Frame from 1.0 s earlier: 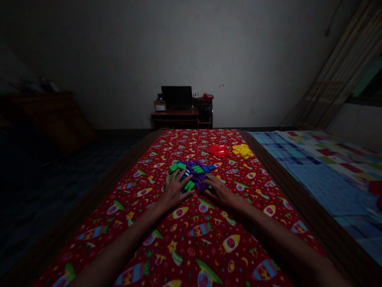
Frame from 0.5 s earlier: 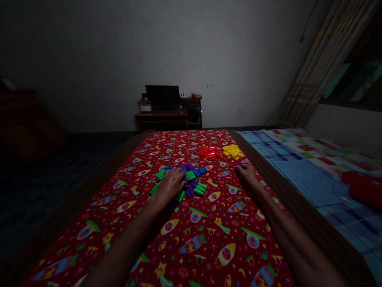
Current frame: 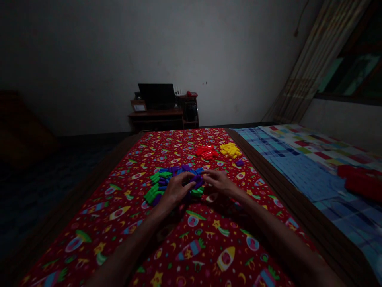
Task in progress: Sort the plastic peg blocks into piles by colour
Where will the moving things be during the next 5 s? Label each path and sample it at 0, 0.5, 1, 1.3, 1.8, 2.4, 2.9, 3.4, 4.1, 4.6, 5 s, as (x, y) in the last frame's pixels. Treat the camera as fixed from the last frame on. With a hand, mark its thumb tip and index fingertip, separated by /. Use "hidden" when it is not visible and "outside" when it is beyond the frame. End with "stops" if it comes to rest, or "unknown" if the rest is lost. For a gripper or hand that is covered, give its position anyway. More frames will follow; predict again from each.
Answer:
purple peg block: (198, 180) (241, 163) (240, 164) (240, 164) (240, 164) hidden hidden hidden hidden hidden hidden
purple peg block: hidden hidden (181, 175) (181, 175) (192, 174) (239, 161) (239, 165) (239, 165) hidden hidden hidden
purple peg block: hidden hidden hidden hidden hidden hidden hidden (174, 185) (185, 177) (236, 168) (235, 168)
left hand: (195, 182)/(196, 178) (184, 182)/(185, 176) (177, 182)/(178, 180) (179, 180)/(180, 177) (190, 184)/(188, 171) (179, 182)/(180, 178) (177, 187)/(180, 182) (176, 190)/(176, 184) (189, 182)/(187, 177) (174, 177)/(176, 173) (177, 169)/(179, 164)
right hand: (206, 177)/(203, 176) (238, 165)/(241, 161) (204, 179)/(204, 182) (191, 187)/(194, 186) (190, 176)/(189, 174) (240, 162)/(239, 160) (192, 191)/(187, 188) (205, 174)/(202, 174) (206, 168)/(204, 172) (237, 165)/(235, 165) (232, 157)/(231, 159)

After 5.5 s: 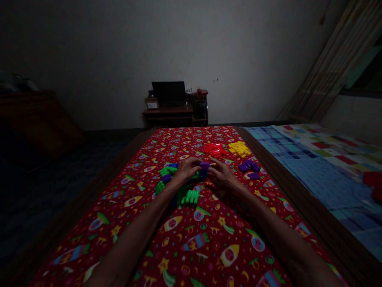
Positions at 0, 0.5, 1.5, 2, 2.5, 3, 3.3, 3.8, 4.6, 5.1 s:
purple peg block: (205, 166) (243, 167) hidden hidden hidden hidden hidden hidden hidden hidden
purple peg block: hidden hidden (187, 165) (233, 164) hidden hidden hidden hidden hidden hidden
purple peg block: hidden hidden (172, 170) (173, 168) (205, 175) (250, 166) hidden hidden hidden hidden
purple peg block: hidden hidden hidden hidden hidden (181, 174) (184, 169) (217, 170) hidden hidden
purple peg block: hidden hidden (163, 198) (163, 198) hidden hidden hidden hidden (167, 193) (199, 187)
left hand: (199, 168)/(203, 163) (184, 168)/(184, 162) (176, 172)/(177, 167) (175, 166)/(176, 164) (200, 173)/(202, 169) (183, 177)/(186, 173) (188, 172)/(189, 169) (198, 178)/(200, 175) (161, 204)/(164, 201) (197, 192)/(198, 188)
right hand: (209, 169)/(206, 164) (245, 162)/(248, 169) (190, 164)/(190, 165) (232, 165)/(232, 165) (209, 178)/(205, 177) (251, 168)/(253, 174) (253, 164)/(252, 169) (219, 172)/(216, 170) (262, 164)/(260, 162) (201, 195)/(197, 186)

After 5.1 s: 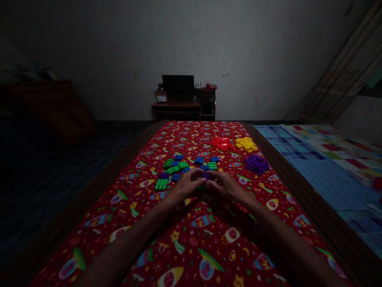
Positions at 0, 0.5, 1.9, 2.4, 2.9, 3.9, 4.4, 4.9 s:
purple peg block: (207, 175) (250, 161) hidden hidden hidden hidden hidden hidden
purple peg block: hidden hidden hidden hidden hidden (197, 186) (197, 186) (240, 150)
green peg block: hidden hidden hidden hidden (194, 171) (222, 159) stops
green peg block: hidden hidden hidden (205, 194) (205, 194) (205, 179) (215, 170) (222, 164)
left hand: (206, 178)/(205, 175) (167, 176)/(166, 175) (170, 161)/(171, 155) (186, 159)/(188, 163) (205, 206)/(208, 192) (189, 198)/(194, 185) (185, 189)/(192, 185) (189, 186)/(192, 187)
right hand: (209, 181)/(204, 174) (257, 168)/(253, 166) (223, 158)/(220, 159) (194, 159)/(189, 158) (197, 176)/(194, 171) (208, 182)/(206, 177) (210, 169)/(208, 167) (238, 154)/(239, 151)

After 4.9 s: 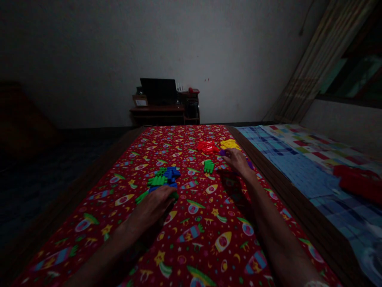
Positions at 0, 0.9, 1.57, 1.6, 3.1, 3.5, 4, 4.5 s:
green peg block: (174, 195) (179, 184) (207, 168) (207, 168) (209, 168) hidden hidden hidden
green peg block: hidden hidden (161, 182) (161, 181) (163, 173) (213, 157) hidden hidden
green peg block: hidden hidden hidden hidden hidden (163, 168) (161, 164) (196, 161)
left hand: (175, 197)/(178, 197) (177, 186)/(177, 179) (156, 187)/(158, 179) (157, 186)/(158, 178) (166, 176)/(160, 175) (167, 168)/(167, 162) (164, 164)/(162, 168) (168, 170)/(167, 165)
right hand: (223, 157)/(224, 153) (188, 177)/(184, 177) (210, 165)/(208, 163) (209, 164)/(208, 163) (181, 181)/(177, 170) (213, 159)/(213, 160) (209, 158)/(209, 164) (199, 161)/(199, 164)

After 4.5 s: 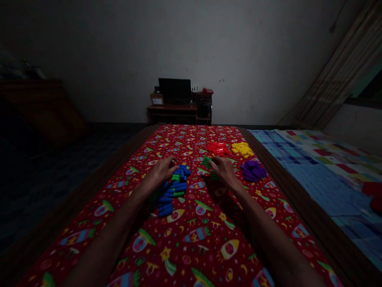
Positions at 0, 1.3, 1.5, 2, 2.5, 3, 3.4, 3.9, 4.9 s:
green peg block: hidden (157, 191) (155, 182) (200, 178) (218, 173) hidden hidden hidden hidden
green peg block: (178, 194) (178, 194) (178, 194) (179, 190) (179, 187) (190, 178) (217, 165) stops
left hand: (179, 167)/(178, 163) (157, 196)/(160, 191) (158, 186)/(158, 183) (185, 195)/(185, 182) (174, 192)/(177, 187) (186, 182)/(187, 178) (182, 208)/(186, 180) (171, 213)/(174, 186) (173, 170)/(180, 167)

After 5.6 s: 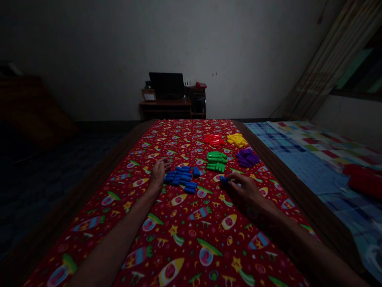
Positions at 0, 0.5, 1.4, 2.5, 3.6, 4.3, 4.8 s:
blue peg block: (196, 172) (196, 172) (234, 175) hidden hidden hidden hidden
blue peg block: (190, 187) (190, 187) (190, 187) (228, 173) (224, 176) (224, 176) hidden
blue peg block: (183, 170) (183, 170) (183, 170) (183, 170) (183, 170) (230, 166) (232, 173)
left hand: (163, 161)/(167, 160) (164, 161)/(168, 161) (165, 161)/(169, 162) (166, 161)/(168, 162) (170, 165)/(172, 163) (171, 167)/(174, 165) (170, 167)/(175, 166)
right hand: (229, 182)/(226, 181) (221, 178)/(216, 176) (232, 183)/(227, 182) (230, 182)/(225, 177) (202, 181)/(195, 175) (233, 171)/(227, 168) (199, 176)/(192, 172)

